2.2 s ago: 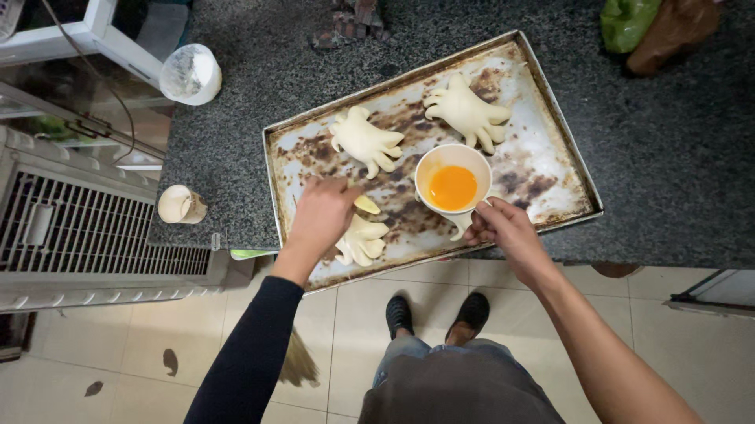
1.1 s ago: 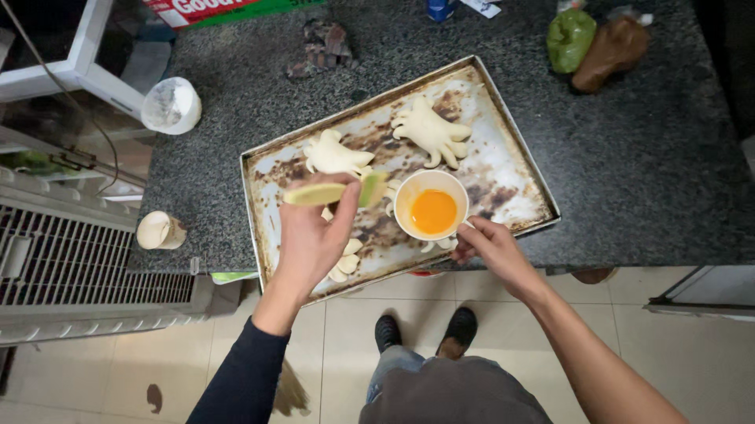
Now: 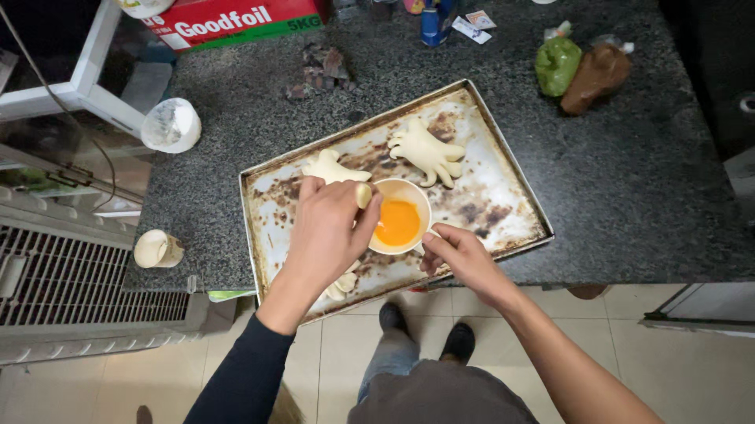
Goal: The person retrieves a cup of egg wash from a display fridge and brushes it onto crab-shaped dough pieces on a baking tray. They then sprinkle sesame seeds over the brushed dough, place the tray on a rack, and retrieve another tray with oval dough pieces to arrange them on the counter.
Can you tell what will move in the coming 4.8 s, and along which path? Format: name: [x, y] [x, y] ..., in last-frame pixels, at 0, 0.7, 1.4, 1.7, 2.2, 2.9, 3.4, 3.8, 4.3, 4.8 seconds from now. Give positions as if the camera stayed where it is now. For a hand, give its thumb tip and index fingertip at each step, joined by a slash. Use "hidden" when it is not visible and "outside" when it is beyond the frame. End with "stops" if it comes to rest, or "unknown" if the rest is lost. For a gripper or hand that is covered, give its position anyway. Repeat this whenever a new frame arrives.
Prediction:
yellow and green pastry brush: [363, 198] [274, 125] [338, 146] [356, 210] [323, 219] [327, 192] [294, 147] [322, 147] [346, 174] [370, 215]
cream cup of egg wash: [396, 217] [406, 172] [414, 166] [411, 155] [398, 149] [396, 149] [401, 149] [406, 148] [415, 150] [421, 149]
left hand: [380, 198]/[366, 206] [282, 118]/[287, 128] [338, 138]/[334, 149] [337, 201]/[344, 195] [329, 216]/[334, 209] [319, 189]/[320, 183] [297, 154]/[299, 148] [317, 156]/[322, 147] [339, 169]/[344, 166] [363, 217]/[363, 216]
right hand: [425, 236]/[424, 254] [428, 199]/[422, 214] [434, 189]/[427, 205] [431, 177]/[424, 192] [421, 170]/[416, 184] [421, 168]/[418, 184] [424, 167]/[421, 184] [430, 168]/[425, 184] [439, 171]/[432, 186] [444, 171]/[440, 186]

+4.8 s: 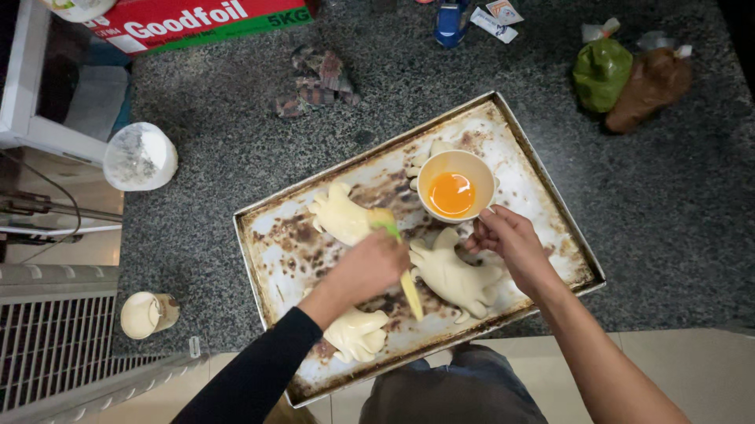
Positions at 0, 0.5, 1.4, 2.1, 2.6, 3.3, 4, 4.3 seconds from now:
yellow and green pastry brush: [401, 265] [408, 259] [367, 279] [290, 225] [325, 200] [351, 190] [391, 249] [391, 271]
cream cup of egg wash: [455, 185] [460, 186] [435, 194] [423, 198] [436, 197] [464, 199] [471, 201] [476, 205]
left hand: [394, 269]/[393, 266] [398, 266]/[401, 254] [365, 277]/[370, 264] [297, 228]/[296, 219] [326, 216]/[329, 208] [342, 198]/[349, 189] [375, 253]/[384, 245] [382, 273]/[392, 256]
right hand: [485, 212]/[480, 228] [491, 213]/[486, 231] [464, 220]/[461, 238] [450, 228]/[445, 245] [464, 225]/[459, 242] [494, 227]/[488, 244] [498, 231]/[494, 249] [505, 234]/[502, 253]

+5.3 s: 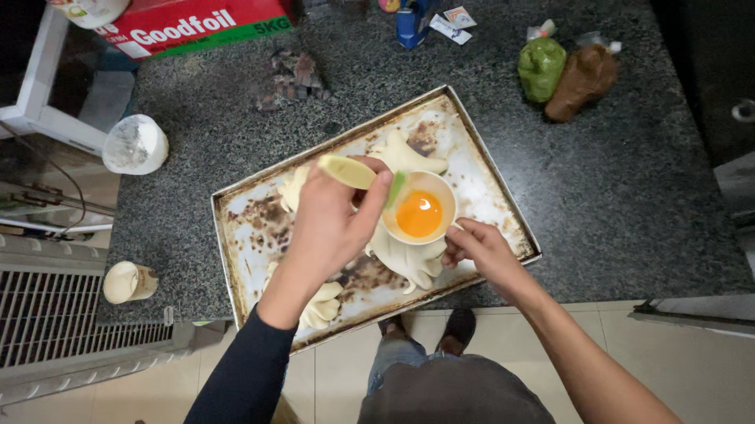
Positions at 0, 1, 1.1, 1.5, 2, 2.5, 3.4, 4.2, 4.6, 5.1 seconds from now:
yellow and green pastry brush: [363, 178] [400, 194] [416, 209] [410, 185] [364, 185] [370, 199] [386, 295] [371, 260] [387, 262] [392, 221]
cream cup of egg wash: [421, 207] [425, 212] [426, 211] [419, 205] [475, 186] [499, 215] [475, 207] [456, 189] [462, 186] [472, 188]
left hand: [387, 178]/[385, 175] [416, 185]/[402, 193] [419, 211]/[416, 195] [415, 194]/[402, 196] [380, 182]/[382, 187] [381, 197]/[375, 211] [380, 289]/[384, 283] [374, 256]/[374, 255] [377, 269]/[391, 255] [383, 232]/[393, 215]
right hand: [450, 229]/[446, 247] [457, 234]/[456, 252] [455, 234]/[452, 251] [444, 232]/[441, 248] [503, 224]/[488, 233] [519, 251]/[506, 266] [494, 242]/[482, 257] [483, 218]/[477, 235] [488, 213]/[482, 231] [499, 215]/[492, 232]

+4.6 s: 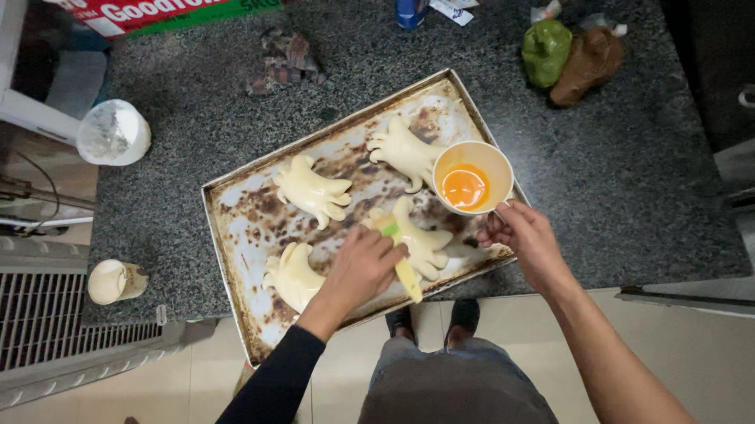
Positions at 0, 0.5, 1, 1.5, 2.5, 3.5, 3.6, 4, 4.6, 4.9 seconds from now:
yellow and green pastry brush: [399, 257] [406, 215] [436, 242] [434, 243] [441, 245] [402, 298] [417, 304] [398, 295] [411, 239] [463, 291]
cream cup of egg wash: [473, 178] [484, 179] [508, 182] [516, 186] [533, 192] [490, 213] [484, 215] [474, 215] [494, 184] [497, 180]
left hand: [389, 264]/[403, 250] [396, 226]/[407, 209] [425, 240]/[433, 235] [421, 260]/[434, 240] [457, 240]/[453, 241] [414, 291]/[411, 287] [429, 302]/[426, 295] [405, 301]/[408, 294] [406, 257]/[417, 235] [447, 281]/[458, 268]
right hand: [501, 205]/[495, 223] [511, 207]/[505, 224] [536, 213]/[531, 230] [543, 214]/[537, 231] [564, 219]/[559, 239] [515, 246]/[507, 262] [507, 249]/[498, 266] [499, 248]/[491, 264] [525, 211]/[517, 229] [530, 203]/[527, 219]

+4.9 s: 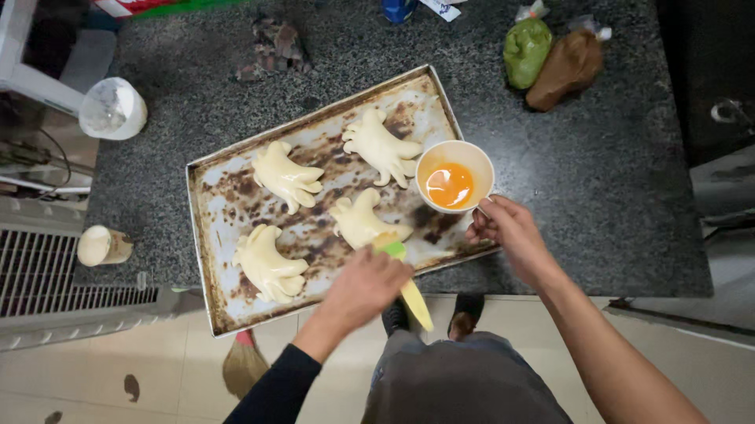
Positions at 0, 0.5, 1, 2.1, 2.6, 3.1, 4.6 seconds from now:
yellow and green pastry brush: [406, 283] [391, 210] [403, 218] [444, 169] [390, 136] [339, 86] [387, 178]
cream cup of egg wash: [454, 177] [466, 174] [470, 173] [447, 184] [418, 171] [390, 131] [454, 124]
left hand: [392, 272]/[404, 260] [384, 221]/[392, 205] [392, 221]/[399, 210] [465, 174]/[456, 174] [412, 136]/[403, 142] [362, 85]/[355, 87] [381, 171]/[385, 166]
right hand: [485, 202]/[481, 218] [497, 197]/[494, 213] [502, 197]/[499, 212] [481, 204]/[482, 223] [450, 191]/[451, 211] [411, 159]/[407, 178] [469, 154]/[459, 170]

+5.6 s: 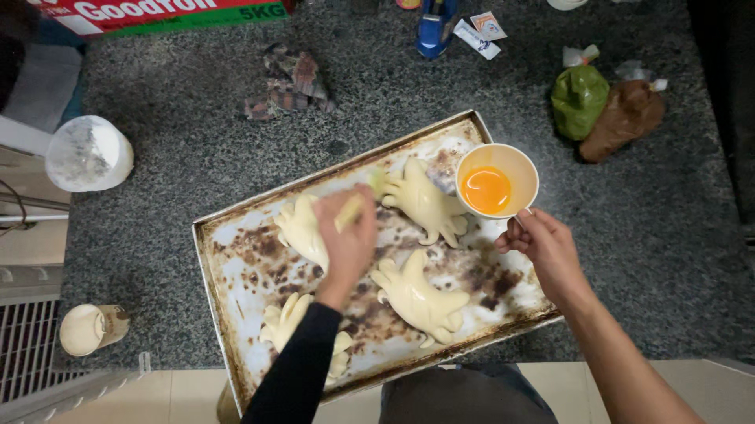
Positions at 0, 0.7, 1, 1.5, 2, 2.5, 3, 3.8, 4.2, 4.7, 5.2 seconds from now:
yellow and green pastry brush: [357, 203] [391, 199] [416, 196] [438, 180] [474, 246] [492, 273] [419, 220] [414, 270] [385, 213] [431, 211] [471, 238]
cream cup of egg wash: [497, 180] [505, 176] [512, 176] [528, 180] [539, 184] [542, 187] [529, 193] [502, 202] [509, 204] [520, 192] [535, 193]
left hand: [374, 201]/[374, 195] [395, 193]/[397, 187] [413, 197]/[419, 188] [431, 185]/[445, 173] [463, 251]/[464, 246] [481, 280]/[491, 271] [434, 221]/[432, 219] [423, 267]/[426, 264] [376, 227]/[389, 210] [418, 215]/[434, 202] [459, 239]/[469, 232]
right hand: [524, 210]/[514, 227] [532, 207]/[519, 224] [537, 208]/[525, 222] [551, 215]/[541, 232] [561, 217]/[550, 234] [566, 222]/[554, 237] [555, 228]/[542, 244] [523, 238]/[512, 254] [531, 238]/[519, 256] [547, 224]/[537, 239] [563, 222]/[557, 238]

